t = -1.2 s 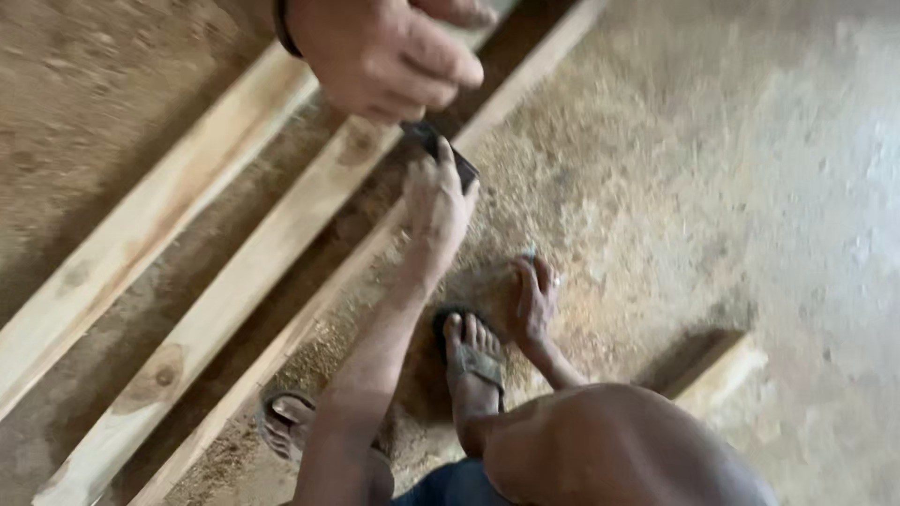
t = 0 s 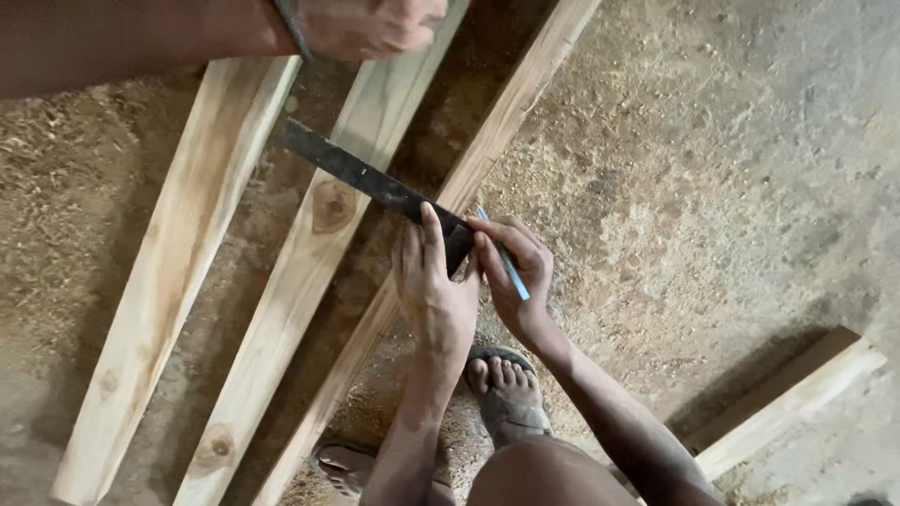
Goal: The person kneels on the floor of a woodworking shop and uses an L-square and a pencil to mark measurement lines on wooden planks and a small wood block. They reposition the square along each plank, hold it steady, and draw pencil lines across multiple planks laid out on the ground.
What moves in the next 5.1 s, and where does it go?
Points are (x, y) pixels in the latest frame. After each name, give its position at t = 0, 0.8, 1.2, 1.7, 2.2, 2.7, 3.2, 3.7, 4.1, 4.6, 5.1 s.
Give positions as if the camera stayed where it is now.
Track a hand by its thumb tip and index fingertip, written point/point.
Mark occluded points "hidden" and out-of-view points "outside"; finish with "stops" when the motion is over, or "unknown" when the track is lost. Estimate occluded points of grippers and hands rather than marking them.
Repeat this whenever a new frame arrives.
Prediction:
black metal L-square: (394, 194) (396, 195) (395, 193) (395, 192) (400, 190) (420, 148) (420, 140) (416, 144) (425, 141) (436, 137) (441, 131)
light blue pencil: (502, 254) (522, 244) (505, 226) (507, 236) (577, 231) (541, 211) (540, 214) (623, 275) (674, 311) (580, 246) (570, 167)
left hand: (477, 246)/(427, 203) (482, 248)/(429, 204) (486, 257)/(431, 206) (489, 259)/(432, 206) (488, 240)/(433, 195) (507, 211)/(458, 154) (506, 206)/(459, 150) (492, 200)/(446, 150) (506, 192)/(457, 142) (515, 186)/(467, 144) (514, 194)/(467, 144)
right hand: (478, 234)/(475, 220) (500, 227)/(489, 212) (468, 218)/(463, 203) (469, 225)/(465, 209) (545, 212)/(537, 198) (512, 184)/(508, 167) (507, 185)/(502, 172) (503, 199)/(506, 193) (647, 337)/(654, 354) (547, 245)/(537, 273) (525, 143)/(515, 129)

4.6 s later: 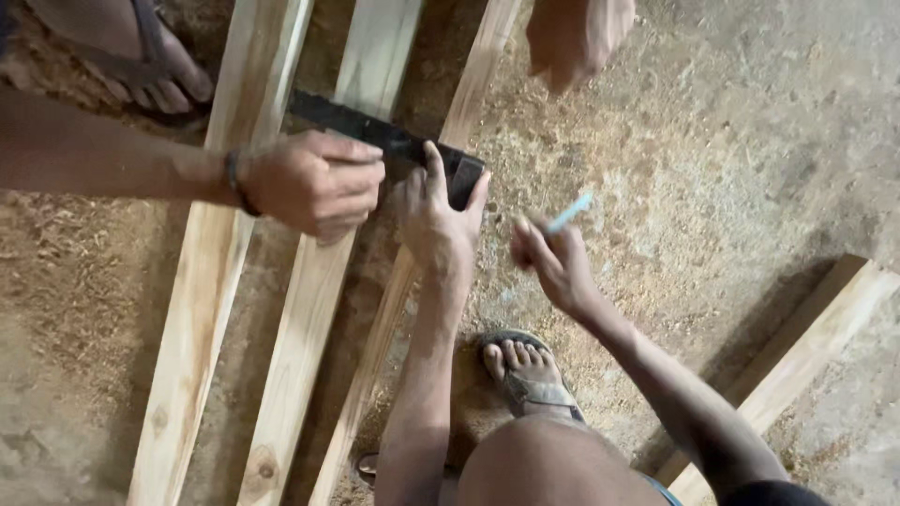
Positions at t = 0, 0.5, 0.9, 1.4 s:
light blue pencil: (560, 221) (524, 142) (514, 128) hidden
left hand: (485, 175)/(431, 144) (485, 182)/(429, 142) (490, 195)/(428, 150) (400, 372)/(398, 327)
right hand: (528, 226)/(525, 255) (478, 128)/(468, 119) (475, 124)/(474, 101) (506, 151)/(499, 103)

